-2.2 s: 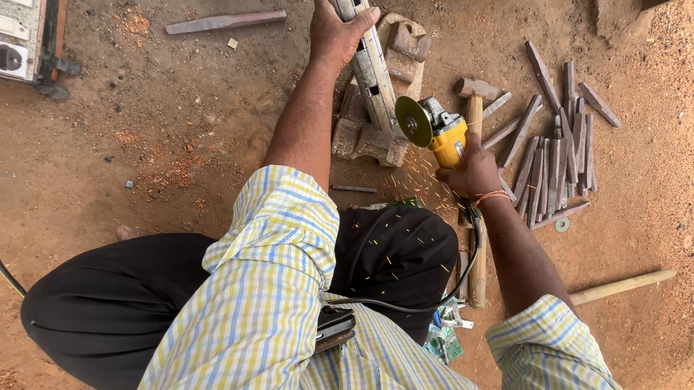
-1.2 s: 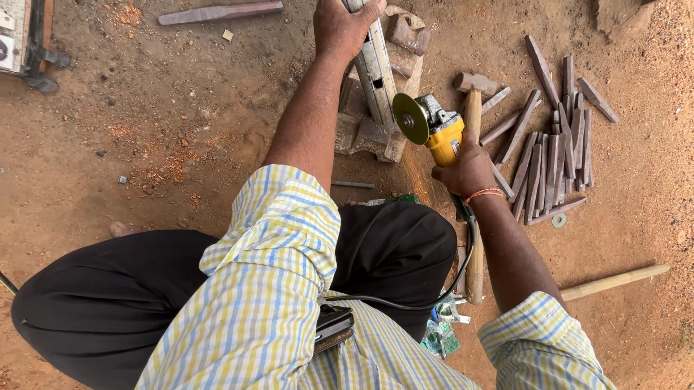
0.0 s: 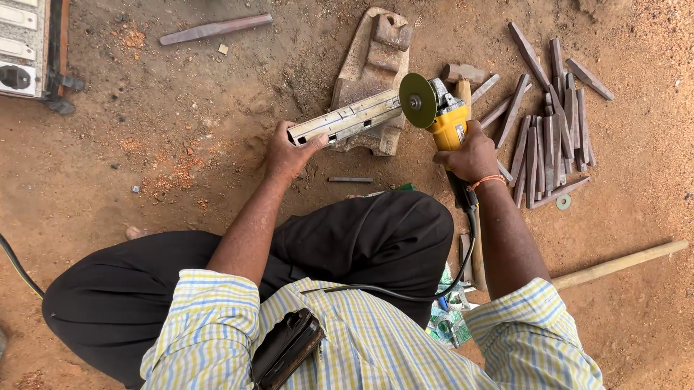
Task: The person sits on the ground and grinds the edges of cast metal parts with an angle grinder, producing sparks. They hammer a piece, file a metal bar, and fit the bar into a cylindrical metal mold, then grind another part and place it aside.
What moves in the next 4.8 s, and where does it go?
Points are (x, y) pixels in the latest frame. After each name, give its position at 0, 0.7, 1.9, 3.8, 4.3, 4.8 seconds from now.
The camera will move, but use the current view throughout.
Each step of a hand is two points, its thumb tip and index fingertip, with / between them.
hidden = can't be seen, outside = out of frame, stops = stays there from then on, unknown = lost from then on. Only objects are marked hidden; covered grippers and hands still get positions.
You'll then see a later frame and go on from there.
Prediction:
yellow angle grinder: (449, 128) (442, 130) (445, 128) (448, 118) (452, 128) (488, 127)
slotted metal tube with blue markings: (346, 119) (344, 122) (348, 119) hidden (334, 65) (262, 99)
right hand: (436, 161)/(464, 134) (432, 161)/(463, 126) (434, 158)/(466, 129) (442, 153)/(468, 112) (439, 152)/(465, 120) (472, 153)/(470, 130)

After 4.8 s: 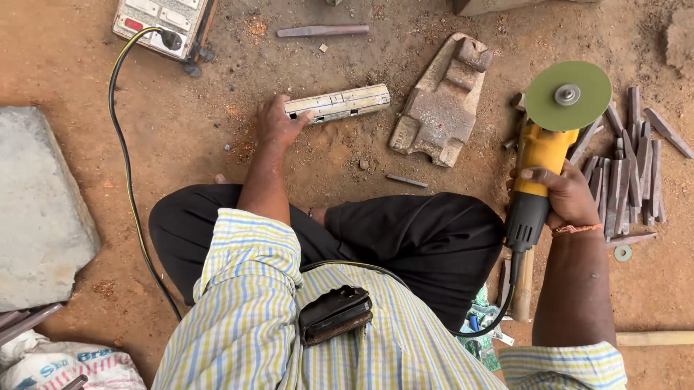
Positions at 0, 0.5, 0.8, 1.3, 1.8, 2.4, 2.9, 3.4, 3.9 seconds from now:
yellow angle grinder: (544, 152) (490, 140) (494, 146) (516, 153) (516, 155) (35, 283) outside (9, 296) (25, 284)
left hand: (311, 115)/(284, 98) (362, 145)/(348, 100) (431, 227)/(455, 189) (430, 224)/(460, 190) (425, 219)/(435, 158) (144, 234)/(89, 177) (48, 287)/(3, 297) (83, 273)/(45, 285) (89, 269)/(63, 277)
right hand: (526, 174)/(525, 153) (457, 143)/(446, 144) (455, 142)/(443, 141) (462, 139)/(450, 136) (448, 137)/(443, 131) (274, 219)/(250, 150) (462, 112)/(466, 95) (441, 135)/(449, 118) (420, 192)/(404, 157)

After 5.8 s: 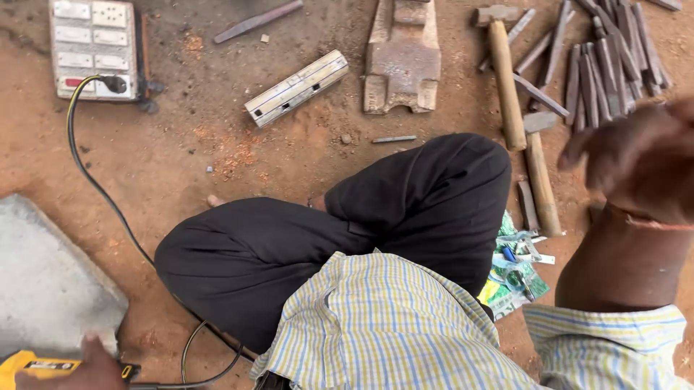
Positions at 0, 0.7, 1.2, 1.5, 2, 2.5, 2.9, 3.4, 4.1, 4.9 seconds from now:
yellow angle grinder: (49, 370) outside stops
slotted metal tube with blue markings: (296, 88) (279, 120) (235, 122) (222, 144) (189, 146) (122, 192) stops
wooden-handled hammer: (505, 78) (477, 88) (471, 95) (482, 127) (479, 145) (457, 151) (498, 181) (525, 219) (431, 221) (314, 105)
long steel chisel: (258, 21) (258, 21) (258, 21) (258, 21) (258, 21) (225, 53) (250, 98) (193, 61) (260, 75) (263, 86)
left hand: (113, 341)/(63, 348) (260, 145)/(252, 112) (224, 150)/(218, 115) (217, 176)/(211, 154) (210, 174)/(195, 152) (220, 50)/(215, 33) (237, 110)/(233, 96) (177, 79)/(136, 45) (256, 87)/(255, 82) (260, 95)/(257, 86)
right hand: (679, 133)/(652, 98) (471, 142)/(497, 113) (467, 137)/(470, 128) (478, 157)/(477, 144) (481, 207)/(484, 186) (466, 227)/(471, 205) (501, 225)/(501, 206) (492, 219)/(523, 191) (459, 230)/(449, 205) (306, 167)/(309, 135)

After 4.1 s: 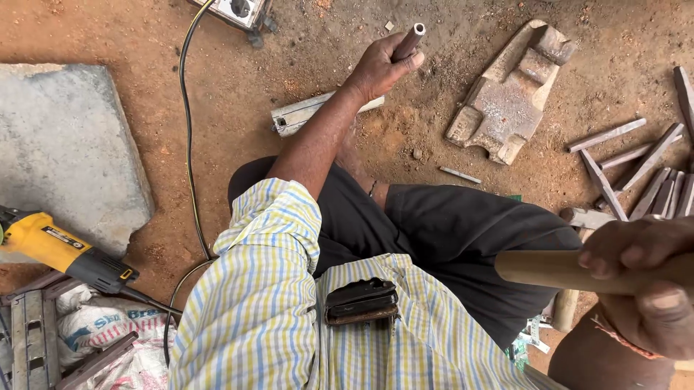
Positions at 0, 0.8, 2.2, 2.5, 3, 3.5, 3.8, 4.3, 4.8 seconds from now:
slotted metal tube with blue markings: (320, 110) (320, 110) (320, 110) (320, 110) (346, 92) (336, 98) (317, 111) stops
wooden-handled hammer: (640, 271) (546, 107) (482, 108) (515, 139) (600, 199) (628, 219) (691, 127) (616, 113) (439, 126)
long steel chisel: (403, 49) (404, 59) (402, 60) (395, 55) (308, 78) (286, 93) (329, 46) (378, 49) (385, 64)
left hand: (423, 60)/(416, 54) (423, 70)/(418, 59) (405, 74)/(411, 72) (406, 69)/(411, 69) (341, 99)/(337, 70) (309, 109)/(306, 92) (350, 50)/(334, 59) (408, 49)/(381, 65) (410, 59)/(397, 55)
right hand: (657, 292)/(656, 264) (509, 161)/(517, 132) (471, 147)/(474, 138) (491, 170)/(496, 151) (535, 243)/(545, 210) (553, 249)/(570, 216) (656, 106)/(675, 95) (576, 115)/(589, 100) (434, 154)/(440, 128)

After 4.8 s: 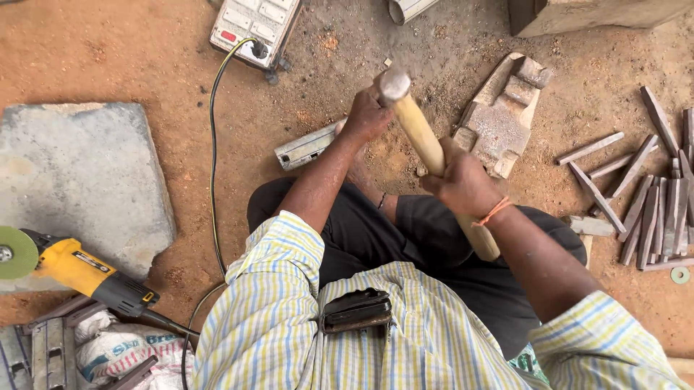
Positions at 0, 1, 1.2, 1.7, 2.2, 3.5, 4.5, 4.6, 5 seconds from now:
slotted metal tube with blue markings: (317, 144) (317, 144) (317, 144) (340, 124) (371, 106) (355, 121) (336, 150) stops
wooden-handled hammer: (432, 157) (480, 161) (493, 164) (470, 197) (468, 209) (469, 186) (462, 181) stops
long steel chisel: (380, 103) (372, 109) (377, 112) (331, 99) (339, 100) (379, 107) (398, 106) (389, 117) (396, 107)
left hand: (402, 97)/(390, 94) (400, 108)/(379, 116) (402, 114)/(382, 117) (327, 75)/(328, 99) (322, 70)/(325, 100) (393, 116)/(387, 105) (355, 150)/(345, 147) stops
right hand: (428, 182)/(432, 158) (452, 203)/(457, 177) (466, 201)/(466, 173) (455, 188)/(448, 183) (451, 200)/(442, 196) (457, 183)/(470, 153) (404, 116)/(414, 107) (396, 122)/(407, 114) (401, 114)/(411, 103)

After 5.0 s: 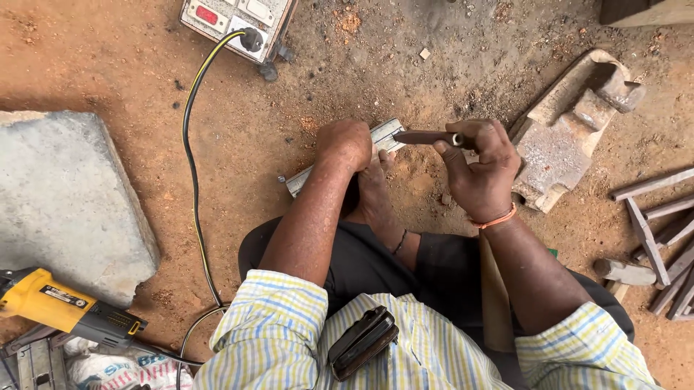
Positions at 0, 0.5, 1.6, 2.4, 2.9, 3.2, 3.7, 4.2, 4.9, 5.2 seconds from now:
slotted metal tube with blue markings: (345, 158) (345, 152) (315, 180) (315, 180) (315, 180) (315, 180) (374, 105) (389, 54) (621, 219) (521, 178)
wooden-handled hammer: (494, 282) (494, 282) (490, 214) outside outside (470, 209) (571, 296) (547, 336) outside outside
long steel chisel: (427, 138) (417, 142) (420, 109) (424, 107) (422, 101) (416, 100) (413, 60) (438, 41) (522, 141) (558, 23)
left hand: (364, 156)/(356, 152) (376, 157)/(377, 127) (439, 127)/(437, 110) (440, 122)/(446, 104) (438, 120)/(445, 99) (427, 106)/(430, 98) (347, 122)/(342, 88) (360, 62)/(342, 6) (495, 108)/(515, 56) (484, 157)/(480, 111)
right hand: (431, 147)/(447, 137) (419, 152)/(435, 135) (475, 231)/(513, 168) (589, 275)/outside (581, 260)/outside (453, 220)/(491, 157) (528, 323)/(594, 306) (514, 357)/(556, 344) (561, 368)/(613, 360) (585, 336)/(630, 315)

